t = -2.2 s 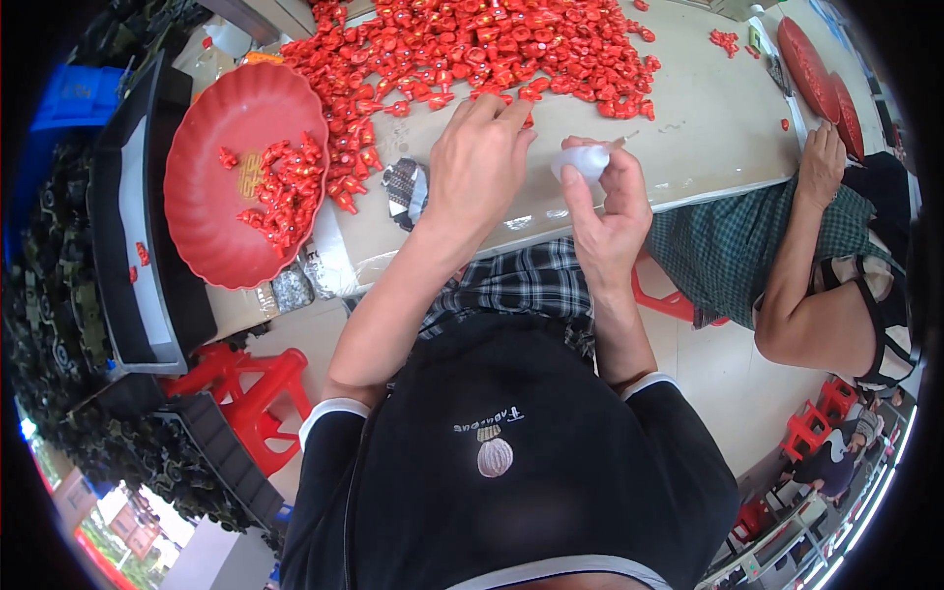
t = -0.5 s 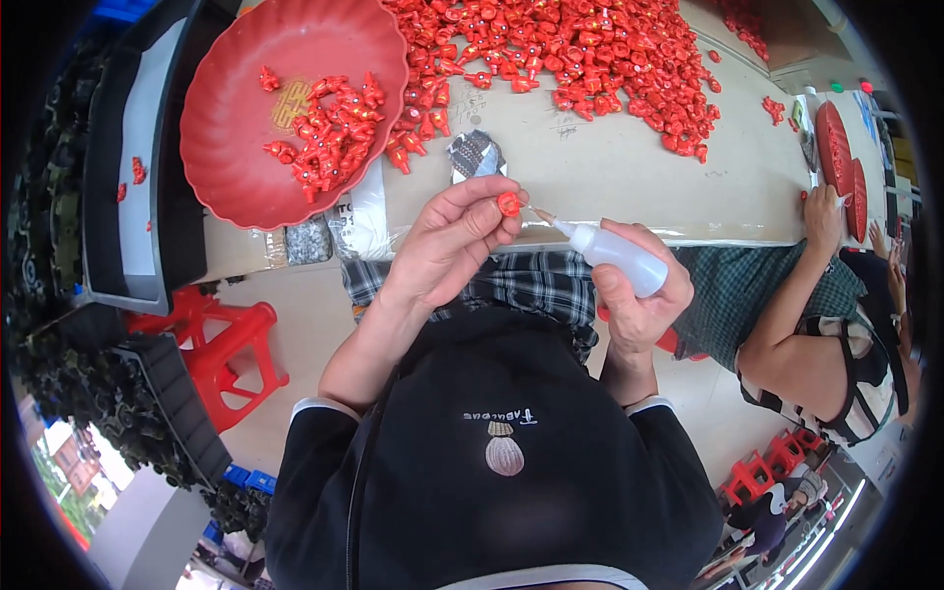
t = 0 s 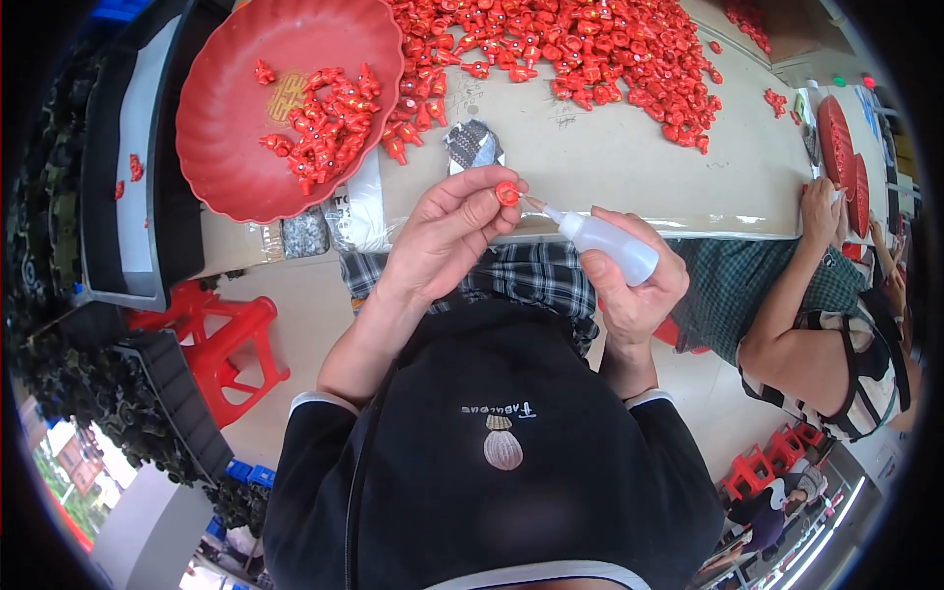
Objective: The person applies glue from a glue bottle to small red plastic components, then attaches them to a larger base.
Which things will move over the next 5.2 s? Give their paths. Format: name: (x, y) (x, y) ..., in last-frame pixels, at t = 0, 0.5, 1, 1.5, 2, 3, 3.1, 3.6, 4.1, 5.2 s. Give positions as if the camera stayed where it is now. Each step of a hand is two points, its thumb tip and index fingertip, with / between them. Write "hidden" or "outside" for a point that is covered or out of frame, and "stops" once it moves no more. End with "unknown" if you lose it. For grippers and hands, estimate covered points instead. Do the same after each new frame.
translucent white glue bottle: (609, 246) (607, 248) (606, 253) (611, 247) (606, 248) (604, 247) (604, 247) (623, 237) (542, 129) (540, 122)
red plastic figurine head: (507, 193) (504, 194) (502, 190) (502, 191) (495, 187) (502, 188) (504, 186) (508, 184) (484, 204) (493, 204)
left hand: (484, 195)/(509, 171) (484, 195)/(509, 171) (481, 191)/(505, 165) (482, 195)/(502, 169) (474, 193)/(493, 166) (481, 188)/(502, 162) (481, 188)/(504, 165) (482, 185)/(508, 163) (463, 202)/(482, 179) (474, 207)/(494, 181)
right hand: (576, 254)/(603, 210) (572, 257)/(599, 210) (571, 263)/(596, 216) (577, 253)/(604, 209) (574, 255)/(598, 210) (569, 255)/(594, 212) (569, 254)/(598, 210) (589, 242)/(615, 201) (530, 145)/(546, 111) (614, 132)/(635, 109)

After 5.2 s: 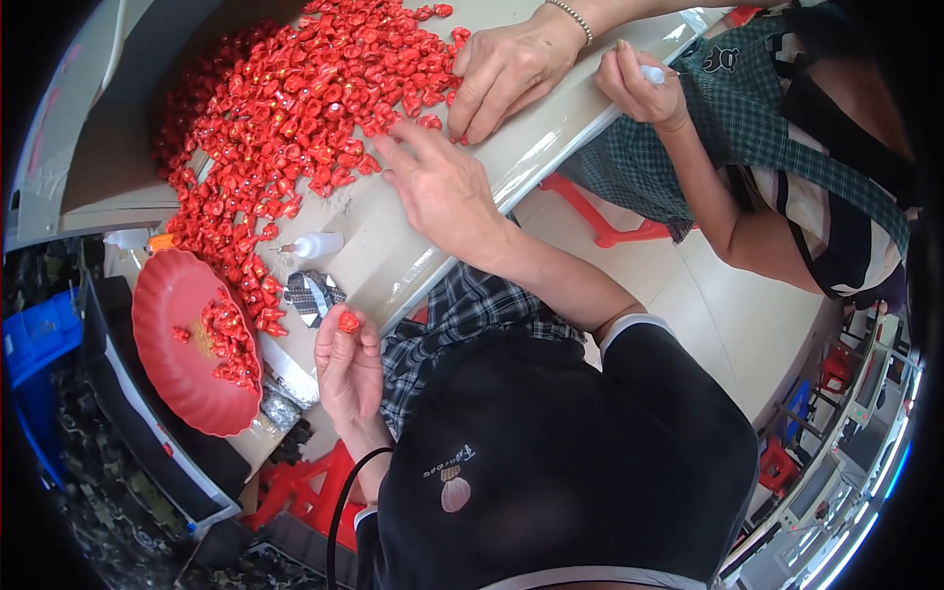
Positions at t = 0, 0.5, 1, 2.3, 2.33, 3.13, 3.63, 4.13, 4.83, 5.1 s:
red plastic figurine head: (350, 322) (349, 319) (356, 317) (390, 301) (392, 300) (397, 322) (400, 336) (414, 360) (409, 339) (412, 329)
red plastic figurine body: hidden (377, 181) (388, 190) (399, 301) (401, 299) (401, 331) (413, 336) (423, 358) (421, 338) (423, 328)
left hand: (338, 336)/(337, 306) (336, 331)/(340, 303) (342, 332)/(348, 301) (385, 309)/(384, 288) (387, 309)/(386, 288) unknown
right hand: (392, 173)/(384, 141) (380, 197)/(379, 168) (400, 201)/(392, 176) (415, 302)/(384, 286) (417, 302)/(385, 286) (420, 330)/(391, 316) (434, 336)/(404, 319) (438, 360)/(411, 341) (433, 338)/(402, 322) (435, 329)/(404, 314)

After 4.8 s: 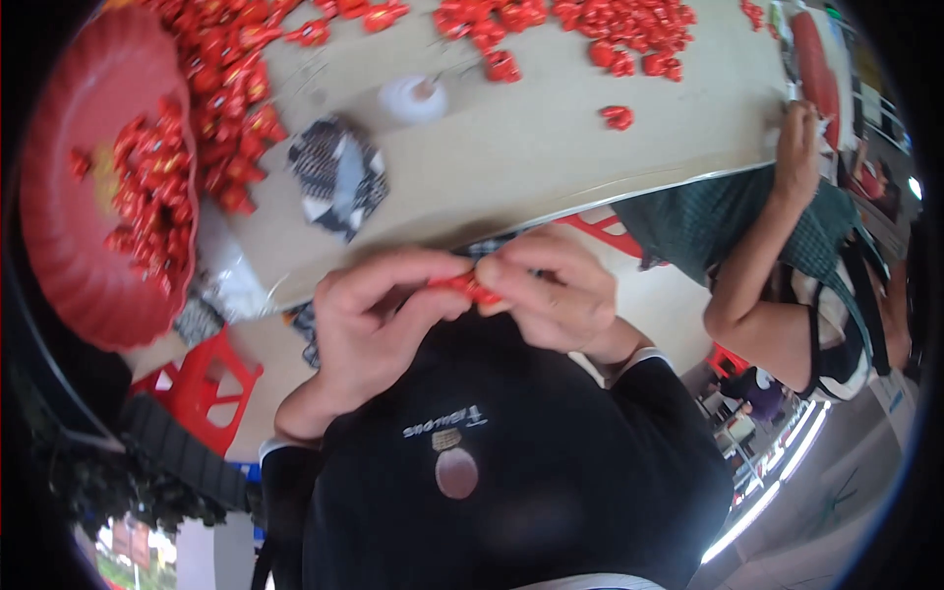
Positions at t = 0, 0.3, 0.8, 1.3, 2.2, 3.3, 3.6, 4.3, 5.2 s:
red plastic figurine head: (457, 285) (463, 272) (456, 274) (452, 276) (458, 272) (436, 279) (430, 283) stops
red plastic figurine body: (484, 294) (487, 280) (480, 280) (474, 279) (476, 274) (447, 294) (438, 297) stops
red plastic figurine body: (617, 117) (617, 117) (617, 117) (617, 117) (617, 117) (617, 117) (617, 117) (612, 164) (605, 180)
left hand: (456, 296)/(455, 265) (458, 280)/(463, 252) (445, 280)/(450, 254) (437, 282)/(443, 259) (442, 273)/(445, 255) (454, 315)/(433, 242) (453, 321)/(435, 249) (443, 329)/(418, 248) (444, 327)/(423, 248)
right hand: (483, 293)/(482, 269) (487, 281)/(487, 258) (478, 290)/(475, 256) (475, 290)/(466, 255) (470, 277)/(464, 254) (505, 270)/(518, 238) (598, 175)/(621, 145) (610, 180)/(616, 134) (630, 194)/(582, 157)

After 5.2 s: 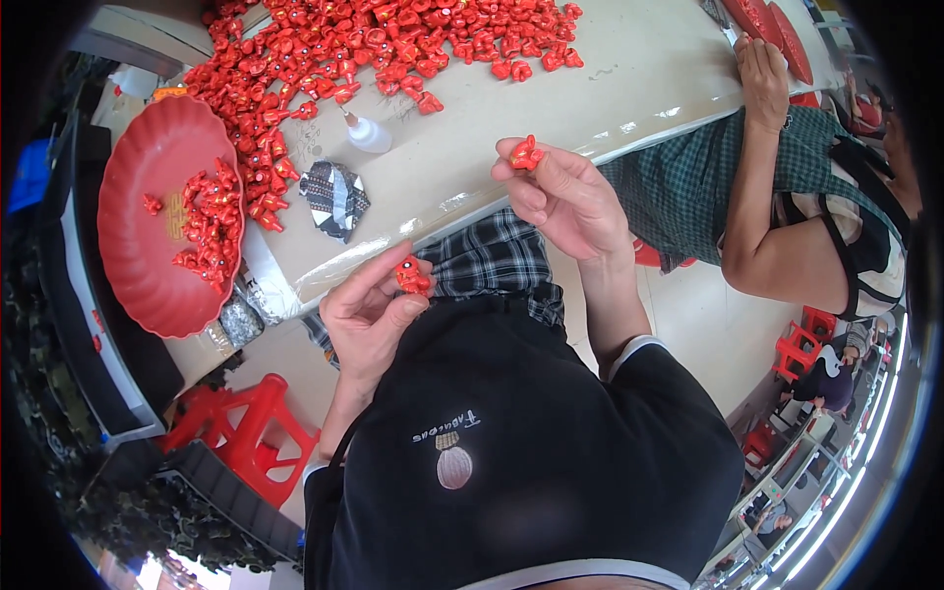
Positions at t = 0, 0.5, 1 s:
red plastic figurine body: (524, 155) (505, 167) (495, 170)
right hand: (548, 159)/(501, 144) (514, 183)/(495, 149) (496, 193)/(493, 148)

